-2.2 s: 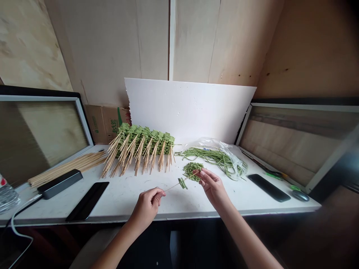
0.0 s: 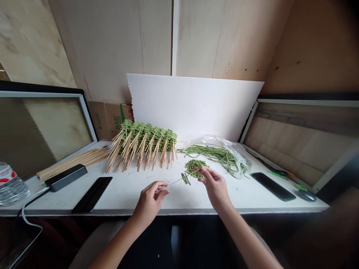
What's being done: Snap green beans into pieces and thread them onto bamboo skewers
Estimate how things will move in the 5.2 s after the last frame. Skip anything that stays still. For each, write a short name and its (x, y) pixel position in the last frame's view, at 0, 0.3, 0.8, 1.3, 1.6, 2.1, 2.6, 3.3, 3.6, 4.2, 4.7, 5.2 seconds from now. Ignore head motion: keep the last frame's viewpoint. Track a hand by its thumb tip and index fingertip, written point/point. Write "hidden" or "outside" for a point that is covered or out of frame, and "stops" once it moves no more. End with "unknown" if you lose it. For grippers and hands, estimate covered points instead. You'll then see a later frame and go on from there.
left hand: (166, 189)/(167, 189) (162, 190)/(167, 193) (164, 188)/(167, 193) (163, 186)/(165, 191) (163, 187)/(165, 192) (163, 187)/(166, 191) (164, 187)/(166, 192) (164, 187)/(166, 194) (164, 188)/(165, 194) (163, 187)/(166, 193) (164, 188)/(166, 195) (163, 191)/(165, 198)
right hand: (202, 169)/(200, 168) (200, 171)/(198, 170) (189, 178)/(189, 177) (205, 167)/(203, 169) (208, 167)/(210, 167) (206, 169)/(207, 168) (204, 169)/(203, 165) (203, 169)/(201, 166) (202, 170)/(199, 167) (201, 170)/(198, 169) (200, 171)/(198, 172) (199, 172)/(196, 172)

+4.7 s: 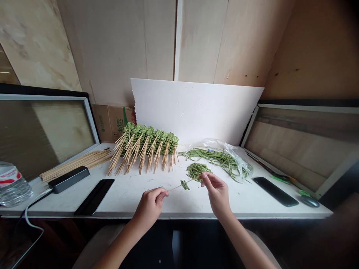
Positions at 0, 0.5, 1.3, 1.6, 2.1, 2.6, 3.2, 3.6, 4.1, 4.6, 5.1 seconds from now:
right hand: (202, 175)/(200, 175) (201, 176)/(198, 176) (201, 176)/(199, 174) (193, 183)/(192, 183) (198, 177)/(196, 176) (205, 173)/(201, 172) (204, 175)/(201, 173) (203, 176)/(201, 175) (204, 174)/(203, 174) (201, 177)/(199, 175) (193, 182)/(191, 178)

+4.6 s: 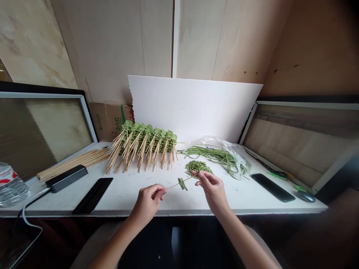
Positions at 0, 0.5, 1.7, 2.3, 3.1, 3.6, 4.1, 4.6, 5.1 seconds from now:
bamboo skewer with bean pieces: (181, 183) (182, 180) (155, 182) (145, 179) (142, 178) stops
long green bean: hidden hidden hidden hidden (219, 104) (169, 170) (176, 168) (167, 177) (145, 185)
left hand: (165, 189)/(165, 195) (165, 187)/(166, 191) (144, 183)/(144, 187) (135, 184)/(134, 187) (133, 179)/(132, 180) (158, 171)/(154, 155) (153, 166)/(155, 166) (139, 174)/(143, 175) (177, 187)/(180, 184)
right hand: (200, 174)/(198, 172) (191, 179)/(190, 175) (211, 154)/(207, 153) (205, 148)/(201, 149) (219, 103)/(217, 101) (178, 152)/(169, 152) (191, 178)/(188, 180) (187, 175)/(185, 177) (176, 184)/(172, 183)

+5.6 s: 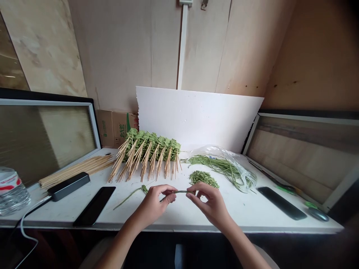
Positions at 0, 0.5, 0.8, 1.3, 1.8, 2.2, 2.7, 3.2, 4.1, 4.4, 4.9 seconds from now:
long green bean: (161, 200) (146, 196) (146, 194) (146, 193) (143, 192) stops
left hand: (178, 194)/(179, 193) (183, 200)/(182, 209) (179, 201)/(182, 210) (178, 193)/(179, 183) (183, 199)/(183, 199) (180, 203)/(182, 213) (176, 194)/(182, 193) (179, 199)/(180, 191) (180, 198)/(183, 204) (179, 196)/(184, 195) (180, 198)/(182, 196)
right hand: (189, 194)/(187, 192) (187, 199)/(181, 200) (186, 196)/(184, 203) (188, 194)/(188, 192) (184, 199)/(182, 199) (182, 201)/(182, 208) (192, 192)/(191, 195) (185, 199)/(183, 192) (187, 194)/(185, 196) (195, 190)/(194, 192) (195, 189)/(195, 197)

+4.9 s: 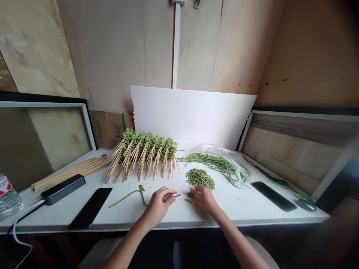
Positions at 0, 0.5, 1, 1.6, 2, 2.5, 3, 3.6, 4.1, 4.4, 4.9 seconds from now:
long green bean: (139, 191) (139, 191) (139, 196) (141, 199) (141, 196) (141, 196) (142, 194) (142, 200) (141, 198) (142, 199) (132, 221)
left hand: (176, 196)/(178, 194) (177, 198)/(178, 195) (178, 198)/(178, 196) (180, 197)/(181, 206) (174, 192)/(179, 192) (178, 197)/(178, 192) (178, 197)/(178, 197) (177, 196)/(180, 202) (175, 194)/(178, 193) (178, 197)/(177, 192) (178, 198)/(180, 200)
right hand: (191, 187)/(191, 195) (190, 193)/(188, 197) (182, 195)/(180, 194) (182, 194)/(182, 199) (188, 190)/(187, 191) (184, 192)/(181, 189) (180, 196)/(180, 197) (184, 193)/(183, 196) (190, 187)/(189, 194) (186, 191)/(182, 193) (180, 198)/(179, 199)

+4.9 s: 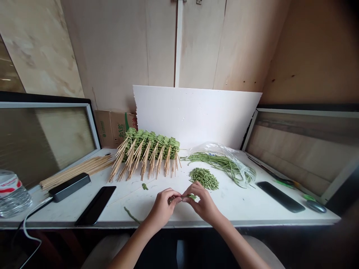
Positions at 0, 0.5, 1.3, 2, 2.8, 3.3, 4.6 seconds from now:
long green bean: (136, 220) (137, 219) (177, 196) (143, 204) (144, 215) (138, 216) (182, 204)
left hand: (182, 197)/(183, 199) (180, 197)/(185, 203) (183, 196)/(182, 191) (181, 195)/(184, 195) (182, 198)/(185, 206) (177, 188)/(182, 186) (178, 202)/(184, 211)
right hand: (184, 197)/(183, 198) (187, 192)/(186, 194) (184, 199)/(182, 195) (186, 195)/(186, 197) (185, 195)/(185, 201) (194, 186)/(195, 192) (186, 201)/(186, 206)

